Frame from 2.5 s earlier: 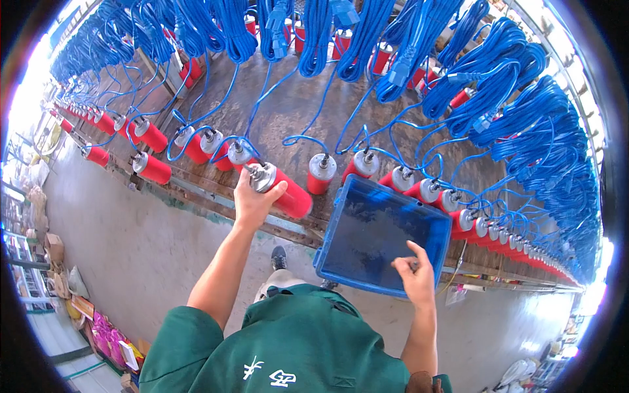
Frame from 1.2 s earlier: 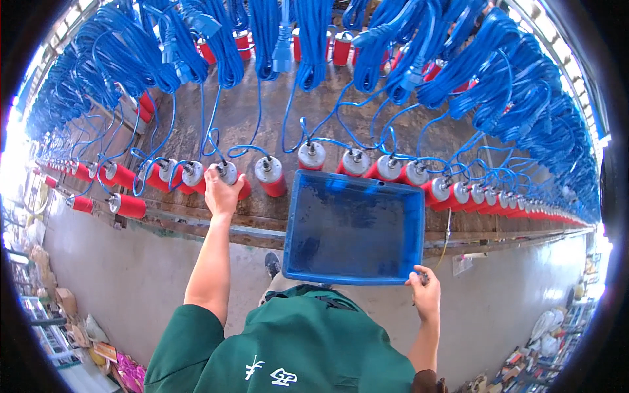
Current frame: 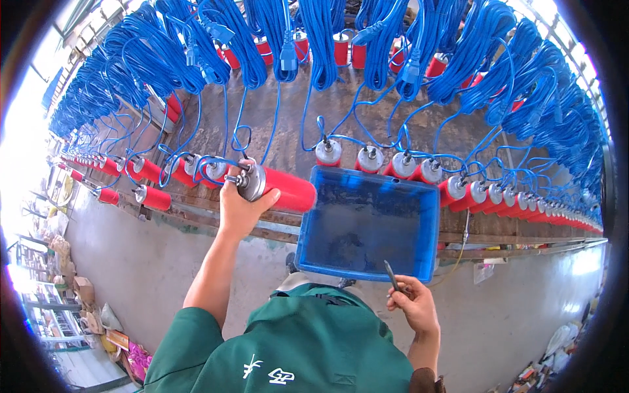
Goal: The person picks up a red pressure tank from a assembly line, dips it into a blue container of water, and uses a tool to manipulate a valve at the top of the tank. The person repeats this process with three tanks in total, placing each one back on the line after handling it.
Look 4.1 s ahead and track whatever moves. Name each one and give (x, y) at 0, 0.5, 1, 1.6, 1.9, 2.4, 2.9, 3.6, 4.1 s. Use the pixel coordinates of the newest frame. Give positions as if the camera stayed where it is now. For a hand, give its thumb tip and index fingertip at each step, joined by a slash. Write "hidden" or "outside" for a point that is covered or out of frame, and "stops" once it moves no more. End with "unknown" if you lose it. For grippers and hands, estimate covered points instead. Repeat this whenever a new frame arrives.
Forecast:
red pressure tank: (278, 190) (290, 222) (287, 220) (290, 222) (292, 222) stops
metal T-handle valve tool: (393, 278) (366, 244) (342, 221) (343, 220) (346, 221) stops
left hand: (279, 190)/(258, 168) (264, 206)/(272, 207) (260, 204)/(278, 208) (263, 205)/(278, 207) (267, 205)/(280, 206) stops
right hand: (394, 293)/(394, 280) (375, 256)/(379, 244) (352, 229)/(354, 220) (363, 224)/(363, 215) (365, 218)/(362, 216) (367, 214)/(370, 212) (374, 222)/(366, 229) (373, 223)/(373, 243) (369, 223)/(368, 233)

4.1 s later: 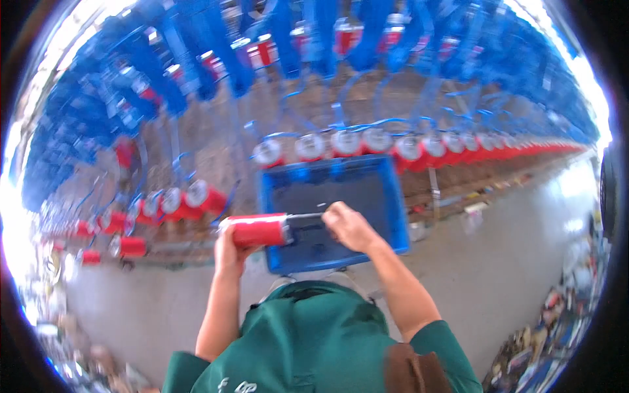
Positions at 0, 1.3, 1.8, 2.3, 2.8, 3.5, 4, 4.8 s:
metal air chuck with hose: (434, 185) (434, 185) (434, 185) (434, 185) (434, 185) (434, 185) (431, 175) (402, 212)
right hand: (325, 211)/(329, 220) (313, 208)/(311, 215) (323, 220)/(325, 208) (327, 223)/(328, 218) (324, 222)/(323, 209) (313, 207)/(315, 207) (427, 177)/(435, 172) (394, 217)/(398, 204)

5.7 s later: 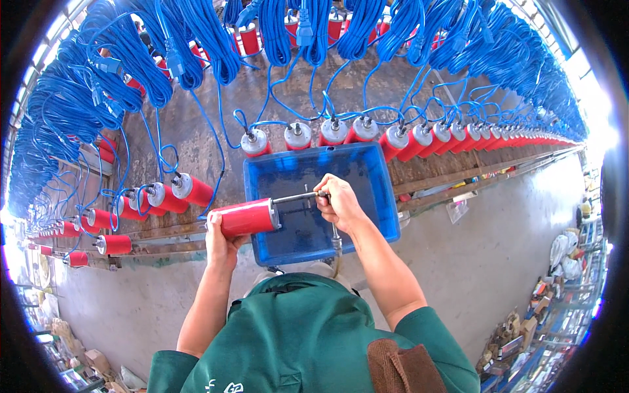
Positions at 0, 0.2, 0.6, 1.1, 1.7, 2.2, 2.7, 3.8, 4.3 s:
red pressure tank: (245, 218) (245, 218) (255, 215) (308, 203) (310, 195) stops
metal T-handle valve tool: (297, 197) (297, 197) (306, 198) (352, 197) (353, 187) stops
metal air chuck with hose: (328, 208) (329, 207) (453, 153) (431, 203) (418, 171) stops
left hand: (216, 212)/(225, 210) (216, 212)/(225, 210) (229, 207)/(228, 206) (290, 190)/(282, 194) (307, 220)/(302, 211) (318, 231)/(313, 215) (322, 237)/(318, 220) (322, 238)/(317, 220) (318, 224)/(314, 204)
right hand: (324, 186)/(320, 189) (323, 187)/(320, 188) (434, 168)/(426, 143) (424, 222)/(424, 219) (416, 192)/(414, 177) (382, 291)/(382, 291) (378, 282)/(376, 281) (377, 283)/(375, 281) (377, 288)/(375, 286)

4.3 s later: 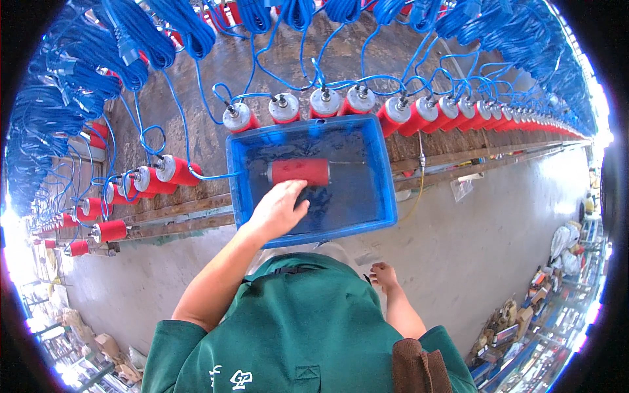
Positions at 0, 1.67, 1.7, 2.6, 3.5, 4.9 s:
red pressure tank: (299, 172) (270, 176) (268, 177) (242, 213) stops
metal T-handle valve tool: (347, 163) (327, 176) (325, 176) (293, 197) (293, 190) (287, 191)
left hand: (307, 204)/(303, 181) (258, 198)/(290, 157) (255, 199)/(287, 158) (246, 229)/(262, 192) stops
right hand: (374, 267)/(372, 265) (412, 218)/(410, 214) (414, 207)/(412, 203) (305, 211)/(294, 183) (312, 193)/(301, 181) (288, 195)/(296, 191)

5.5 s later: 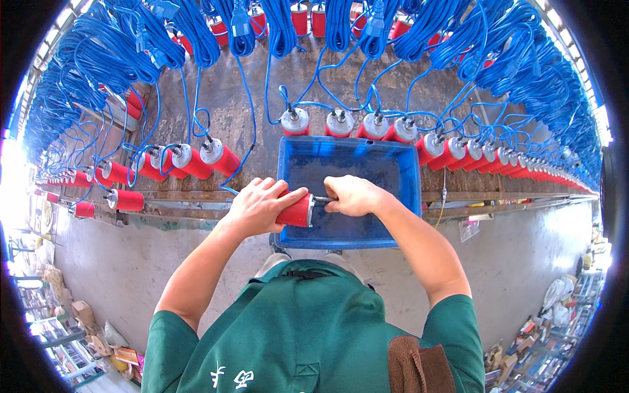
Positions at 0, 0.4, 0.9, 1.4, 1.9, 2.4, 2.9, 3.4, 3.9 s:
red pressure tank: (282, 207) (283, 208) (287, 209) (282, 207) (240, 157) (254, 152) (257, 152) (247, 152) (247, 152)
metal T-handle valve tool: (325, 199) (324, 198) (321, 199) (352, 204) (382, 209) (404, 221) (410, 218) hidden hidden
left hand: (281, 224)/(305, 190) (281, 225)/(306, 189) (282, 226)/(304, 190) (257, 194)/(262, 192) (251, 155)/(221, 134) (267, 150)/(245, 132) (268, 152)/(245, 133) (260, 186)/(253, 176) (277, 190)/(268, 173)
right hand: (328, 207)/(335, 198) (329, 208)/(335, 199) (303, 215)/(311, 207) (299, 228)/(306, 201) (368, 210)/(369, 202) (394, 219)/(391, 215) (407, 208)/(401, 202) (437, 192)/(447, 192) (429, 207)/(433, 204)

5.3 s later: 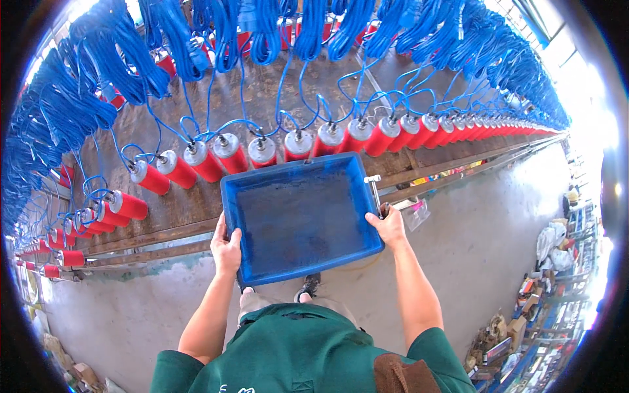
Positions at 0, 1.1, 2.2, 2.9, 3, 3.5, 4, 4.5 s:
red pressure tank: (149, 178) (149, 178) (149, 178) (149, 178) (149, 178) (149, 178) (150, 178) (149, 194)
blue plastic tub: (301, 218) (351, 196) (365, 195) (354, 190) stops
metal air chuck with hose: (375, 196) (422, 171) (560, 207) (439, 158) (430, 154) stops
left hand: (237, 229)/(226, 210) (294, 203)/(282, 186) (299, 199)/(285, 180) (282, 212)/(262, 200) (279, 231)/(260, 222) (254, 242)/(238, 236) (160, 176)/(130, 179) (161, 189)/(140, 192)
right hand: (366, 215)/(376, 215) (409, 188)/(414, 187) (550, 196)/(550, 199) (435, 171)/(438, 169) (426, 167)/(429, 165) (435, 164)/(441, 159) (429, 276)/(428, 278) (396, 286)/(396, 287)

